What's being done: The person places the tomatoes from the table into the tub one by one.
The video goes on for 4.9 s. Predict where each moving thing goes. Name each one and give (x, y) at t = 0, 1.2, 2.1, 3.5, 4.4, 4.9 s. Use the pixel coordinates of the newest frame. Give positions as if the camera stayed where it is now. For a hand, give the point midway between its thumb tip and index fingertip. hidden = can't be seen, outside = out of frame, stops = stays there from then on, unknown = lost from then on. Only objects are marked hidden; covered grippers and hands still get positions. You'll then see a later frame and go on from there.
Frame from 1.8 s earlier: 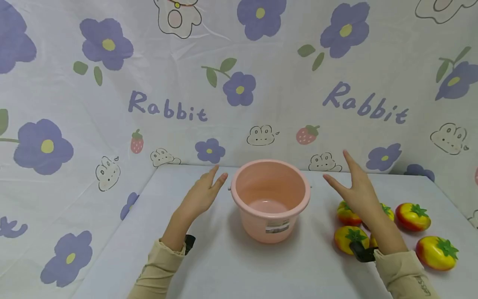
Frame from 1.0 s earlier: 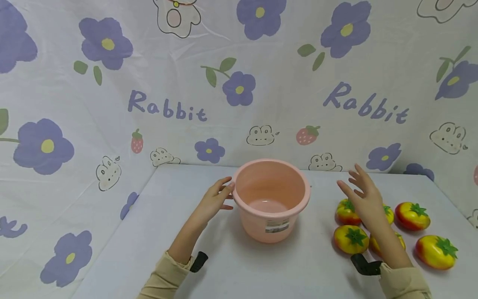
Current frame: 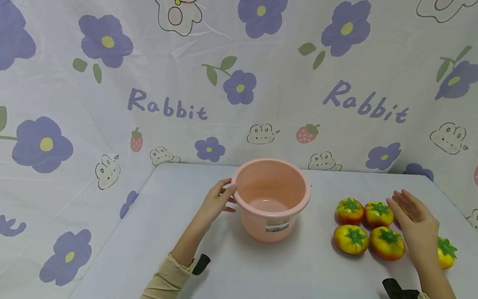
yellow-red tomato: (445, 252) (445, 252) (445, 254) (427, 228) (382, 189) (355, 175)
right hand: (385, 191) (444, 218) (436, 228) (414, 202) (371, 170) (346, 156)

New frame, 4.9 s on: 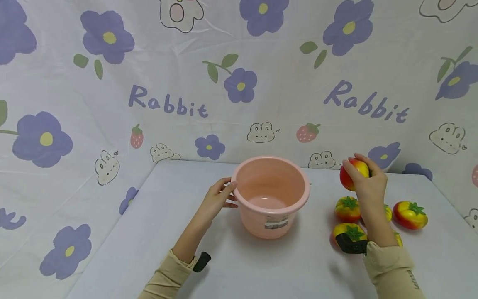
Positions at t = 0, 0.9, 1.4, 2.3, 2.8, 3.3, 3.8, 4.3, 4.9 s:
yellow-red tomato: (354, 174) (305, 162) (279, 163) (258, 172) (255, 177) (253, 180) (260, 206) stops
right hand: (345, 155) (297, 148) (271, 151) (251, 161) (248, 168) (244, 169) (248, 165) (252, 163) (266, 157)

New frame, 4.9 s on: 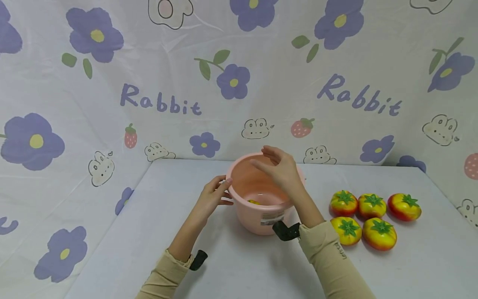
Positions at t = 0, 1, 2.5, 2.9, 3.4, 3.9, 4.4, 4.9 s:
right hand: (260, 154) (303, 157) (380, 175) (396, 181) (402, 190) (398, 194) (394, 193) (392, 189)

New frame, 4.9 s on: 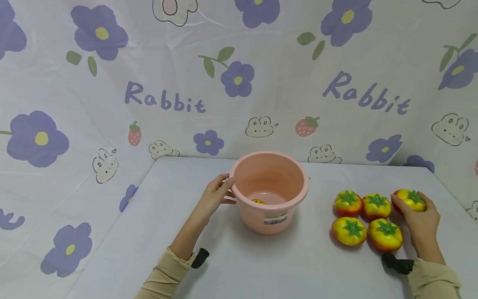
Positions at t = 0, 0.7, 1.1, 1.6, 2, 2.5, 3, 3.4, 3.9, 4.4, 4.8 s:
yellow-red tomato: (409, 202) (395, 184) (375, 173) (347, 163) (324, 156) (298, 152) (276, 154) (266, 159) (259, 167) (256, 172) (255, 176)
right hand: (399, 189) (383, 173) (365, 164) (337, 154) (316, 148) (290, 148) (269, 150) (260, 154) (255, 163) (254, 166) (253, 168)

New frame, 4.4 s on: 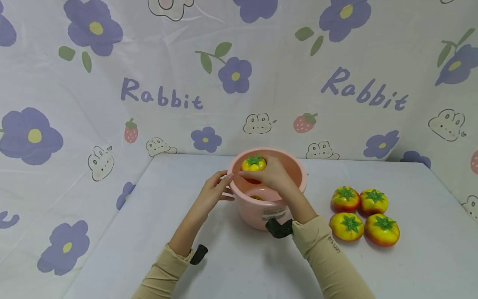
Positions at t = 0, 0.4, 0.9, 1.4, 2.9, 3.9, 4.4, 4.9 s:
yellow-red tomato: (254, 168) (253, 171) (255, 193) stops
right hand: (252, 163) (251, 165) (250, 163) (257, 157) (315, 163) (368, 187) (382, 197) (376, 203)

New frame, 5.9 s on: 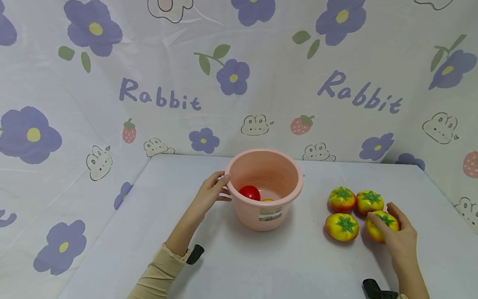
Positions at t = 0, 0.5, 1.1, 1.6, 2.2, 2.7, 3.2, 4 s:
yellow-red tomato: (382, 226) (379, 213) (360, 196) (336, 177) (304, 160) (281, 159) (265, 166) (262, 179)
right hand: (373, 201) (367, 190) (348, 176) (326, 159) (296, 145) (272, 146) (260, 154) (257, 162)

